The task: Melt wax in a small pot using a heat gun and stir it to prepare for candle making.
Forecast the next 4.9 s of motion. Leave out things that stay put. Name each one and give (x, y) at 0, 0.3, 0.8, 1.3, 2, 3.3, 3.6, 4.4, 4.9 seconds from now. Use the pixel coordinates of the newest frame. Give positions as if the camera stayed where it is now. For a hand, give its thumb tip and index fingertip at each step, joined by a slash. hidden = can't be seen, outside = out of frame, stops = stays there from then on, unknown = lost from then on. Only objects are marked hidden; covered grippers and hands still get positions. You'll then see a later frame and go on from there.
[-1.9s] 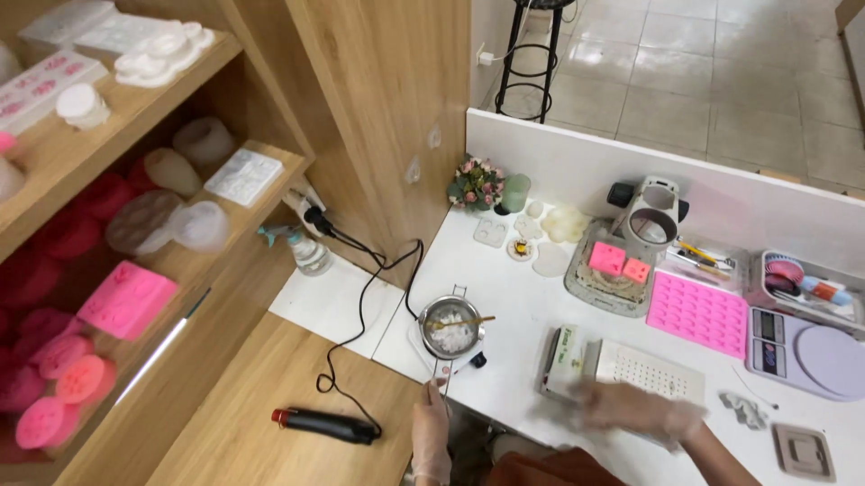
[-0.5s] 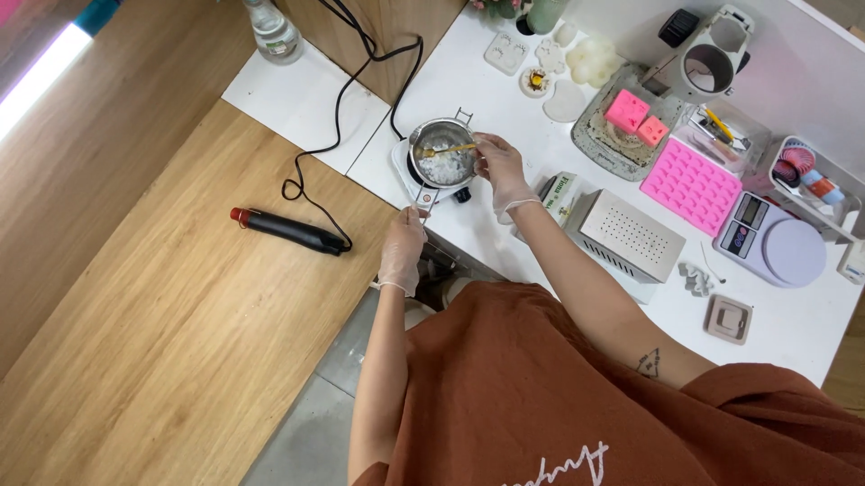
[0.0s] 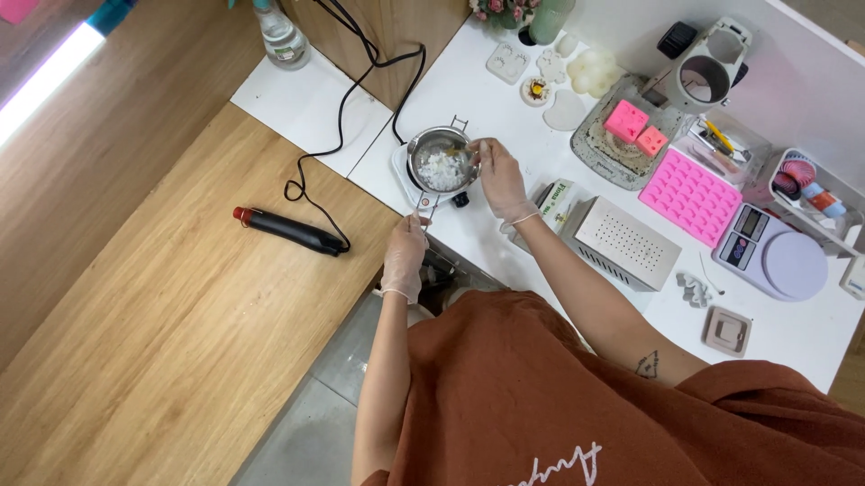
small gold stirring spoon: (462, 151) (457, 147) (465, 141) (459, 146) (453, 145) (457, 132) (460, 133) (452, 136) (436, 146)
left hand: (416, 213)/(430, 227) (413, 216)/(423, 227) (429, 221)/(409, 189) (426, 221)/(414, 191) (429, 218)/(417, 187) stops
right hand: (485, 142)/(473, 147) (475, 137)/(466, 150) (476, 145)/(471, 157) (472, 149)/(467, 163) (475, 143)/(468, 153) (477, 139)/(471, 147) (473, 132)/(468, 143) (457, 120)/(458, 133) (442, 132)/(444, 145)

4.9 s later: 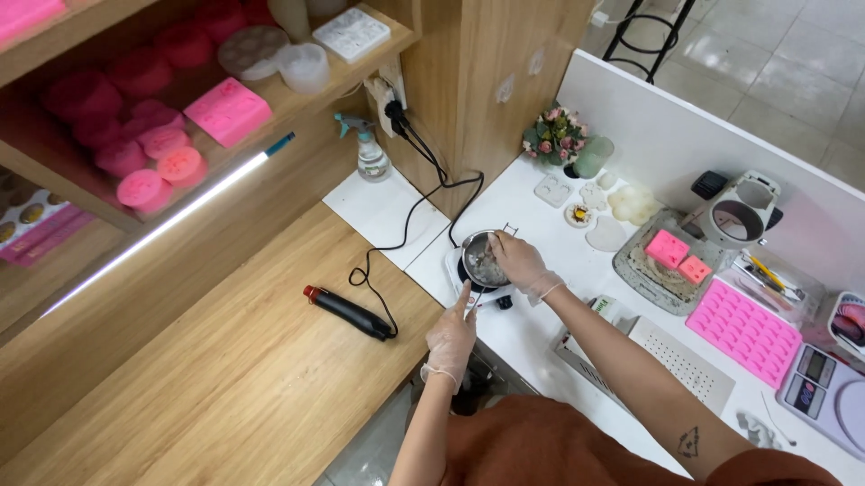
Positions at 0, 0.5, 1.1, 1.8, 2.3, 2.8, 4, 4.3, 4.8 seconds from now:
small gold stirring spoon: (491, 251) (500, 255) (497, 252) (504, 251) (508, 246) (513, 244) (489, 262) (496, 251) (490, 255)
right hand: (490, 238)/(490, 248) (501, 242)/(499, 255) (500, 242)/(499, 254) (510, 243)/(509, 255) (516, 239)/(511, 250) (524, 232)/(517, 243) (498, 255)/(493, 265) (497, 244)/(498, 256) (494, 249)/(489, 260)

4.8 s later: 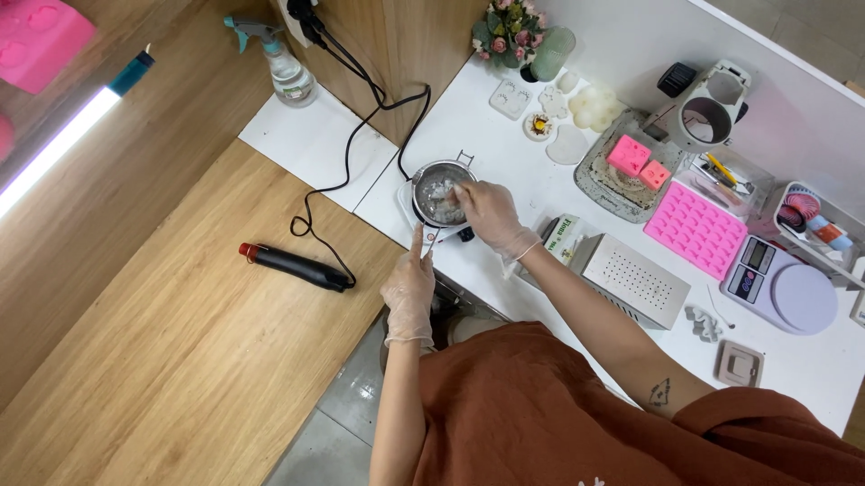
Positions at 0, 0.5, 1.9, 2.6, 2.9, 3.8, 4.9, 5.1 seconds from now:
right hand: (458, 186)/(454, 198) (467, 182)/(468, 187) (472, 176)/(465, 191) (464, 175)/(460, 189) (474, 182)/(470, 196) (486, 183)/(493, 182) (495, 200)/(498, 192) (481, 180)/(483, 168)

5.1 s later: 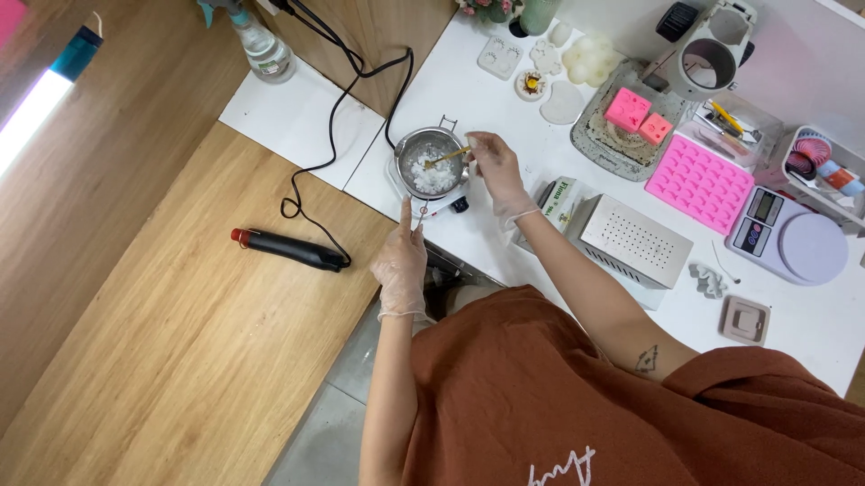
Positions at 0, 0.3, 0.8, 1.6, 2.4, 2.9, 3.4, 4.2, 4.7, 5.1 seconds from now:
small gold stirring spoon: (451, 155) (452, 156) (454, 146) (435, 165) (454, 152) (454, 154) (444, 161) (460, 159) (452, 160) (448, 161)
right hand: (471, 144)/(473, 132) (474, 134)/(474, 134) (458, 132)/(457, 147) (445, 145)/(443, 156) (454, 139)/(459, 152) (453, 145)/(456, 155) (450, 148)/(446, 162) (460, 144)/(459, 162) (455, 151)/(451, 162) (453, 149)/(449, 162)

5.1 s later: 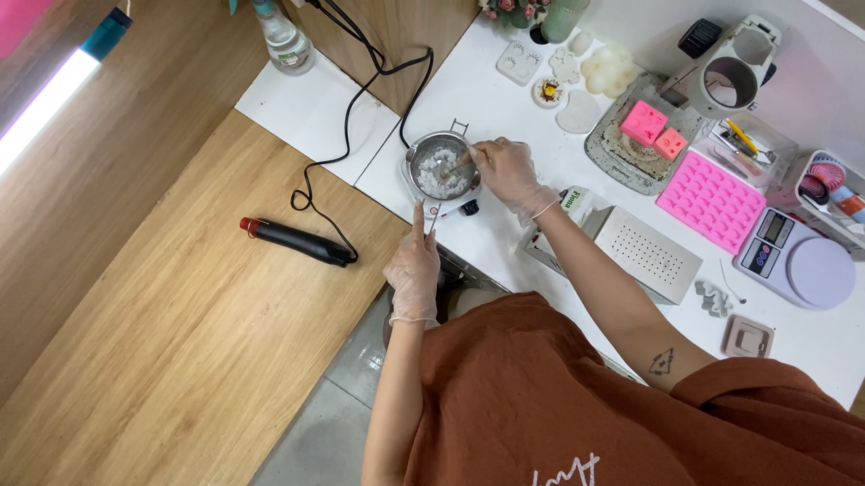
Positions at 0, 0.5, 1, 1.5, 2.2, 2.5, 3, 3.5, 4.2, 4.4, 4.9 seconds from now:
right hand: (468, 150)/(463, 163) (463, 151)/(460, 165) (459, 160)/(460, 173) (462, 159)/(469, 167) (455, 166)/(455, 176) (464, 151)/(468, 154) (455, 159)/(455, 157) (465, 169)/(471, 172) (475, 160)/(480, 169) (470, 167)/(474, 180) (464, 158)/(471, 164)

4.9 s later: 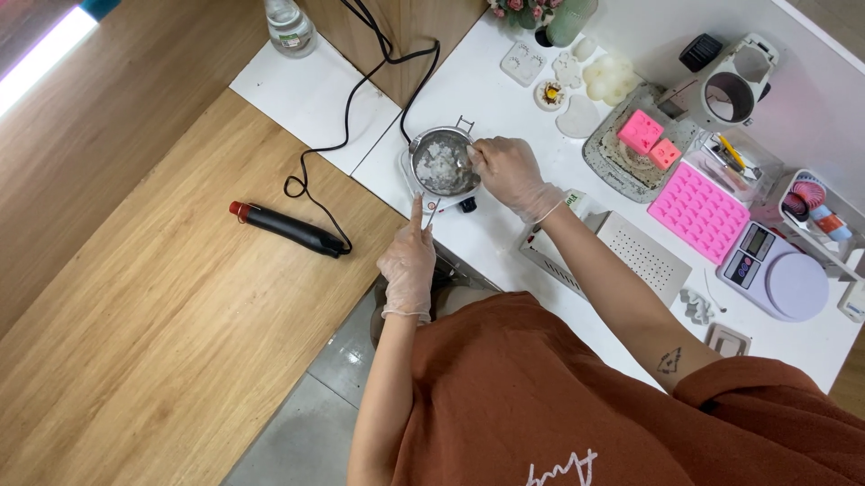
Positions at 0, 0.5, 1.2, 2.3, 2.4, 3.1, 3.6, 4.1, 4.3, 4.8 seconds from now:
small gold stirring spoon: (469, 158) (440, 161) (459, 146) (448, 173) (446, 162) (467, 158) (478, 160) (469, 156) stops
black heat gun with red nozzle: (288, 228) (288, 228) (288, 228) (288, 228) (288, 228) (288, 228) (288, 228) (300, 212) (300, 226) (274, 246)
left hand: (429, 229)/(414, 195) (430, 226)/(415, 194) (431, 226)/(416, 194) (430, 227)/(414, 193) (430, 228)/(415, 193) (429, 232)/(416, 196) (355, 246)/(334, 221) (295, 227)/(302, 194) (302, 235)/(306, 205) (293, 233)/(310, 228)
right hand: (468, 151)/(474, 157) (444, 158)/(446, 164) (461, 152)/(460, 148) (459, 175)/(454, 178) (455, 165)/(453, 165) (482, 144)/(477, 160) (491, 148)/(492, 145) (501, 148)/(505, 138) (506, 151)/(508, 140) (503, 160)/(502, 146)

